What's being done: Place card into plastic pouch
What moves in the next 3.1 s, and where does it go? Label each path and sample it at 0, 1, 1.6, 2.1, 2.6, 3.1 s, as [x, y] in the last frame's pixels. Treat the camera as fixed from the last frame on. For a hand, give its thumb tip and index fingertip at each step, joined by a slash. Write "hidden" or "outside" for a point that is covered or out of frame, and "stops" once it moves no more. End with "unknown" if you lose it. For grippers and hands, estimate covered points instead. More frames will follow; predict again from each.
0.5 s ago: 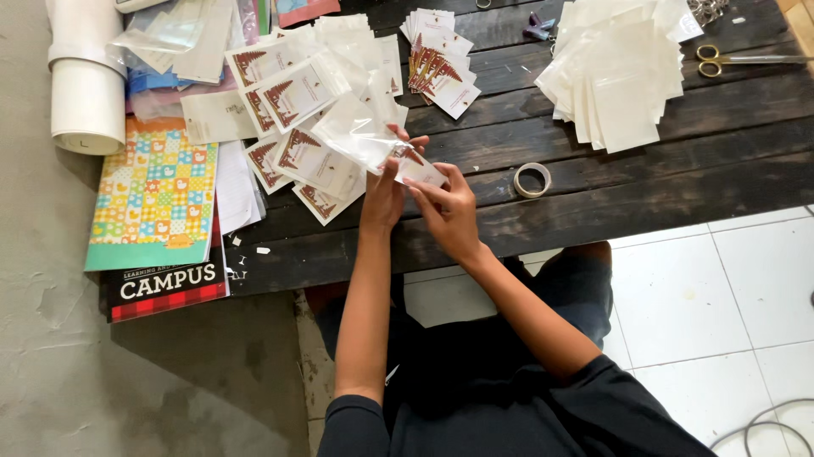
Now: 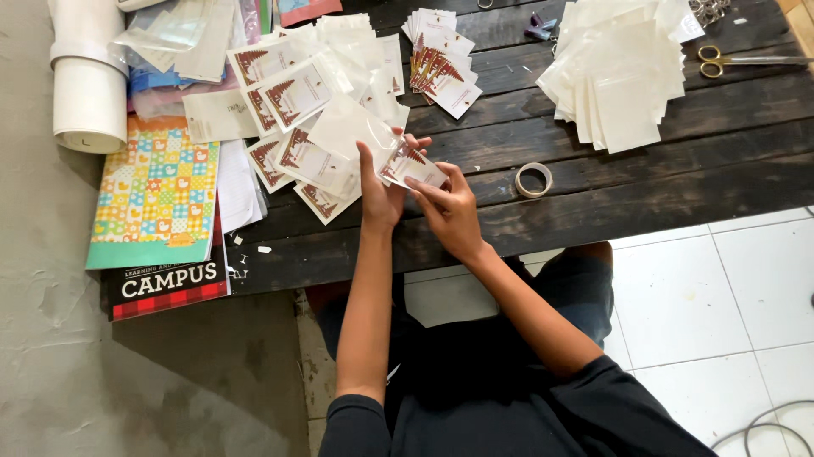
white card with brown print: [413, 169] [420, 172] [400, 159] [393, 146] [391, 136] [343, 156]
clear plastic pouch: [357, 135] [365, 136] [370, 135] [385, 135] [392, 138] [344, 153]
left hand: [352, 145]/[399, 129] [364, 152]/[412, 133] [368, 152]/[419, 136] [356, 143]/[448, 141] [405, 146]/[440, 146] [343, 139]/[371, 138]
right hand: [415, 190]/[409, 178] [425, 174]/[434, 160] [424, 179]/[425, 180] [404, 173]/[413, 174] [411, 158]/[434, 149] [425, 164]/[426, 151]

